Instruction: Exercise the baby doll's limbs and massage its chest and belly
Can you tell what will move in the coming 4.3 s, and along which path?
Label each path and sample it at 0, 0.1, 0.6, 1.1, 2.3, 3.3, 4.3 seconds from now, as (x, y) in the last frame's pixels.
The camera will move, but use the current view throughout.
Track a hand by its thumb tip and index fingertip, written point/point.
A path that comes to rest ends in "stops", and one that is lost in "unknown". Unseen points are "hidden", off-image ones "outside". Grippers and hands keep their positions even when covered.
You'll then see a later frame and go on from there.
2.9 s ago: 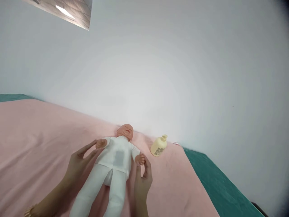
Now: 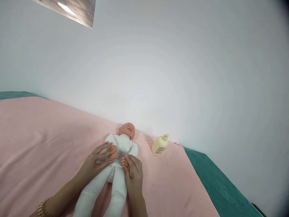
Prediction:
left hand: (111, 158)/(114, 152) (111, 159)/(114, 153) (101, 145)/(102, 139) unknown
right hand: (128, 165)/(125, 157) (127, 164)/(124, 156) (148, 159)/(150, 155) (158, 162)/(153, 164) (129, 164)/(129, 156) (159, 164)/(154, 164) (128, 167)/(128, 158)

